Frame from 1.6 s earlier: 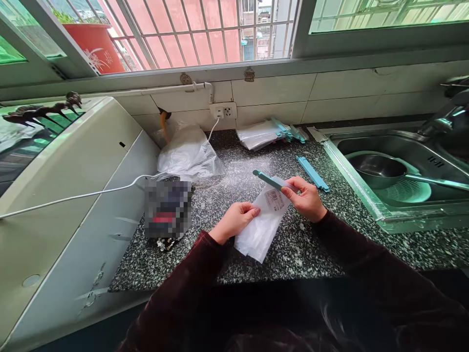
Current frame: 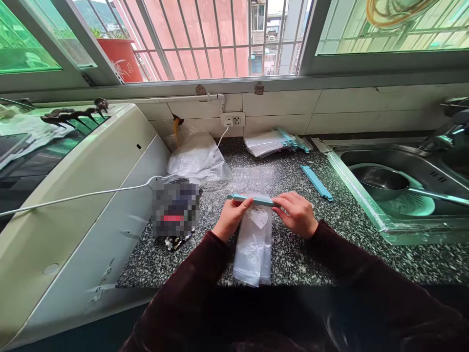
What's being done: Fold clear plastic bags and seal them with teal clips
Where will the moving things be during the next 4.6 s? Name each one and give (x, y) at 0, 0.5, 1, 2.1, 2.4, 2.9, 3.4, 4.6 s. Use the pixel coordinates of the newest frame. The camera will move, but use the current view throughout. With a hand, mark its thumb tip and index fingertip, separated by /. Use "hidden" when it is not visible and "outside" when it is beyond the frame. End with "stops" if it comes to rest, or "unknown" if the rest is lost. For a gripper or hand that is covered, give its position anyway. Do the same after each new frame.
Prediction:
clear plastic bag with label: (254, 242) (262, 184) (264, 137) (263, 143) stops
teal sealing clip: (254, 200) (275, 159) (285, 126) (284, 137) stops
clear plastic bag: (198, 158) (198, 158) (198, 158) (198, 161) (199, 161) (237, 170) (292, 215) (288, 220)
left hand: (253, 199)/(253, 198) (261, 187)/(258, 186) (245, 135)/(236, 126) (231, 196)/(225, 185) (224, 191)/(217, 182) (221, 188)/(220, 181) (257, 192)/(257, 188) (223, 202)/(221, 206)
right hand: (273, 206)/(271, 201) (285, 166)/(288, 166) (287, 132)/(290, 133) (221, 164)/(223, 167) (224, 155)/(223, 156) (281, 170)/(285, 174) (339, 217)/(342, 219) (395, 247)/(375, 251)

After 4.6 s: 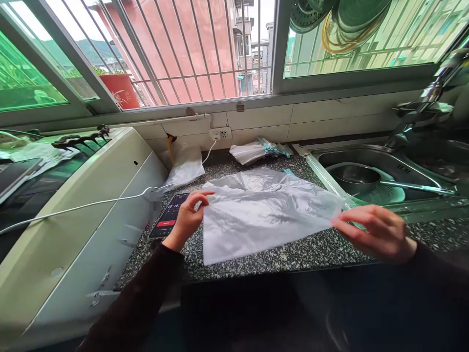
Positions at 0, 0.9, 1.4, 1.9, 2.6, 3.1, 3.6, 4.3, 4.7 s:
clear plastic bag: (264, 212) (265, 237) (260, 233) (255, 229) (243, 218) (240, 202) (243, 211) stops
left hand: (209, 203)/(207, 206) (232, 197)/(231, 187) (226, 195)/(225, 185) (213, 297)/(221, 267) (204, 255)/(210, 249) (195, 204)/(195, 213) unknown
right hand: (345, 222)/(330, 228) (278, 195)/(275, 190) (285, 193)/(280, 188) (340, 254)/(329, 238) (316, 222)/(307, 207) (285, 212)/(286, 215) (288, 210)/(295, 217) (290, 205)/(299, 208) (286, 226)/(290, 221)

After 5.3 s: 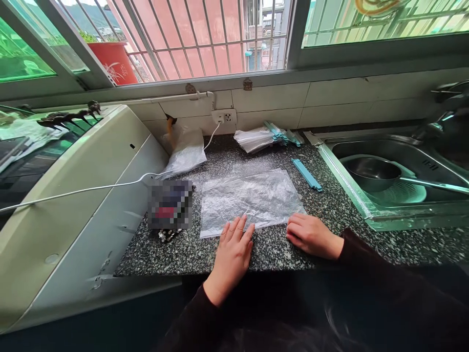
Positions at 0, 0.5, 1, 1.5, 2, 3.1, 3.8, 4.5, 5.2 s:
clear plastic bag: (249, 201) (249, 200) (259, 220) (262, 233) (267, 234) (256, 204) (256, 206) stops
left hand: (248, 238)/(253, 223) (253, 238)/(257, 225) (246, 242)/(258, 234) (235, 253)/(249, 246) (232, 249)/(245, 242) (229, 222)/(222, 208) (245, 238)/(249, 229) (249, 213)/(246, 200) (263, 233)/(265, 226)
right hand: (285, 231)/(290, 234) (306, 214)/(308, 221) (283, 260)/(284, 261) (273, 201)/(273, 203) (292, 211)/(285, 211) (289, 218)/(299, 226) (281, 225)/(285, 229) (288, 230)/(290, 235) (280, 236)/(285, 241)

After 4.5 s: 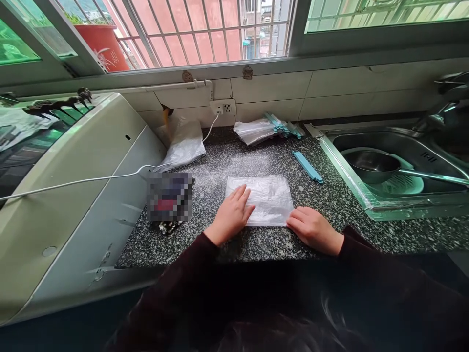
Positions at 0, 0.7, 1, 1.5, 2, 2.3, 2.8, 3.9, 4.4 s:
clear plastic bag: (259, 200) (260, 199) (255, 212) (260, 234) (255, 219) (252, 207) (255, 209) (251, 207) (249, 203)
left hand: (250, 206)/(247, 192) (265, 225)/(266, 218) (240, 230)/(250, 227) (231, 240)/(243, 234) (227, 229)/(233, 229) (229, 221)/(228, 230) (229, 218)/(227, 214) (231, 227)/(231, 212) (233, 222)/(237, 210)
right hand: (289, 221)/(291, 226) (282, 227)/(287, 233) (292, 234)/(283, 220) (278, 219)/(273, 219) (284, 226)/(274, 216) (276, 212)/(280, 219) (274, 220)/(280, 216) (268, 216)/(268, 217) (250, 226)/(252, 211)

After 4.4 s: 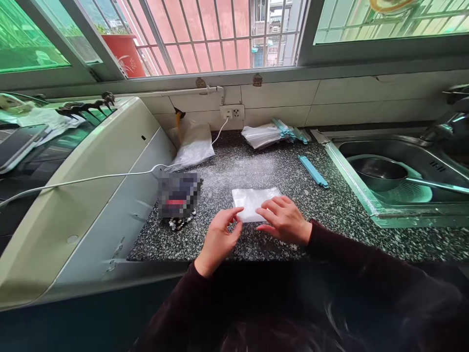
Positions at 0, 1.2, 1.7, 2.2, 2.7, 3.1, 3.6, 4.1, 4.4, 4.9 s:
clear plastic bag: (256, 204) (265, 212) (263, 211) (261, 206) (251, 189) (260, 200) (260, 203) (260, 210) (258, 218) (259, 209)
left hand: (239, 221)/(244, 210) (258, 180)/(256, 191) (253, 179)/(249, 192) (254, 179)/(254, 186) (233, 167)/(234, 170) (246, 175)/(246, 179) (261, 189)/(262, 191) (264, 193)/(265, 195) (258, 183)/(259, 188) (264, 193)/(265, 197)
right hand: (256, 226)/(258, 212) (282, 180)/(280, 184) (276, 182)/(279, 187) (273, 188)/(274, 192) (263, 212)/(271, 219) (267, 198)/(269, 204) (273, 186)/(274, 192) (275, 184)/(277, 189) (272, 189)/(274, 194) (292, 173)/(293, 177)

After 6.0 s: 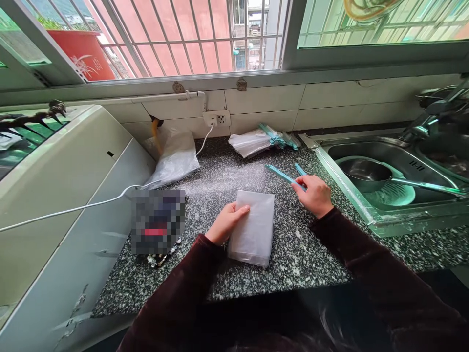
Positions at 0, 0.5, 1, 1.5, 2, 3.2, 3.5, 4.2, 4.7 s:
clear plastic bag: (252, 228) (252, 228) (250, 233) (250, 235) (253, 237) (255, 234) stops
teal sealing clip: (287, 178) (265, 196) (257, 204) (256, 208) (258, 208) (259, 203) stops
left hand: (254, 207)/(252, 210) (253, 207)/(252, 208) (253, 210)/(252, 212) (254, 205)/(253, 217) (256, 207)/(256, 214) (244, 197)/(252, 205) stops
right hand: (292, 183)/(295, 185) (276, 202)/(277, 203) (270, 208)/(269, 210) (270, 211)/(270, 213) (268, 213)/(268, 210) (273, 207)/(268, 205) stops

